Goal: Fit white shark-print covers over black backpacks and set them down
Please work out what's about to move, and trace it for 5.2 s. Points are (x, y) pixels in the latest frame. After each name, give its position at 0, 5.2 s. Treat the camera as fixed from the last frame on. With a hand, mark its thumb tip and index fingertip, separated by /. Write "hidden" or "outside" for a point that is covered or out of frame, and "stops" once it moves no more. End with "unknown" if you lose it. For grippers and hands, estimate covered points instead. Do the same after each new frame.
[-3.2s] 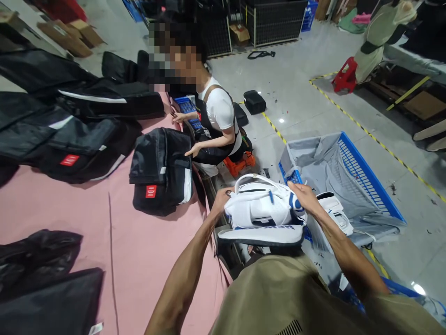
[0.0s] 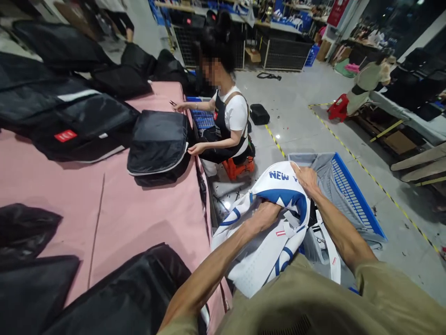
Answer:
white shark-print backpack with black lining: (268, 228) (280, 218)
right hand: (292, 164)/(297, 177) (306, 210)/(299, 208)

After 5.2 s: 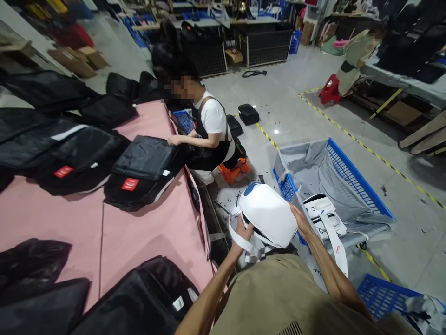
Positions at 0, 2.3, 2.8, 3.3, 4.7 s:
white shark-print backpack with black lining: (267, 217) hidden (318, 208) stops
white shark-print backpack with black lining: (139, 302) (139, 302) outside (159, 322) (182, 248)

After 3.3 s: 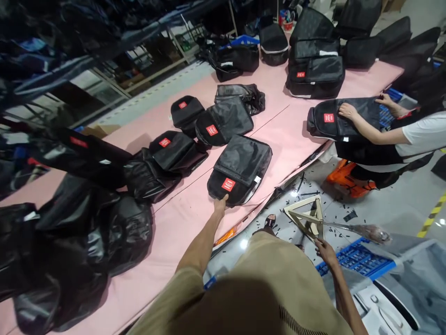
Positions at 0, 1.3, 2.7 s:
white shark-print backpack with black lining: (240, 170) (278, 164) (329, 244)
left hand: (229, 193)/(226, 194) (251, 190)/(253, 193) (309, 250)/(321, 256)

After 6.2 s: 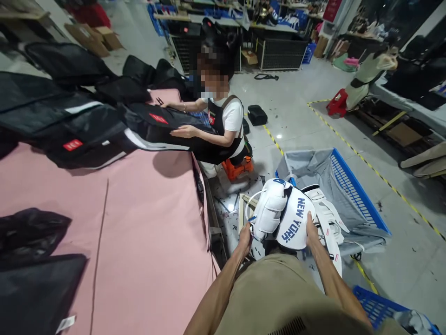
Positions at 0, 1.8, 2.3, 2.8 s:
white shark-print backpack with black lining: (281, 214) (289, 195) (275, 198) (267, 200)
right hand: (309, 211)/(301, 218) (279, 187)/(289, 193) unknown

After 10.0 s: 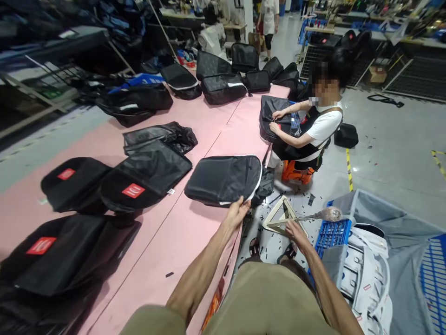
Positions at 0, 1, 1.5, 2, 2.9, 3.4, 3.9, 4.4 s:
white shark-print backpack with black lining: (224, 180) (216, 222) (221, 229) (269, 223) (327, 214) (322, 227) (327, 228) (327, 226)
right hand: (288, 220)/(285, 220) (220, 185)/(213, 171) (209, 237)/(189, 213) (288, 222)/(286, 212) (350, 189)/(362, 205) (343, 197)/(349, 213) (364, 223)/(364, 223) unknown

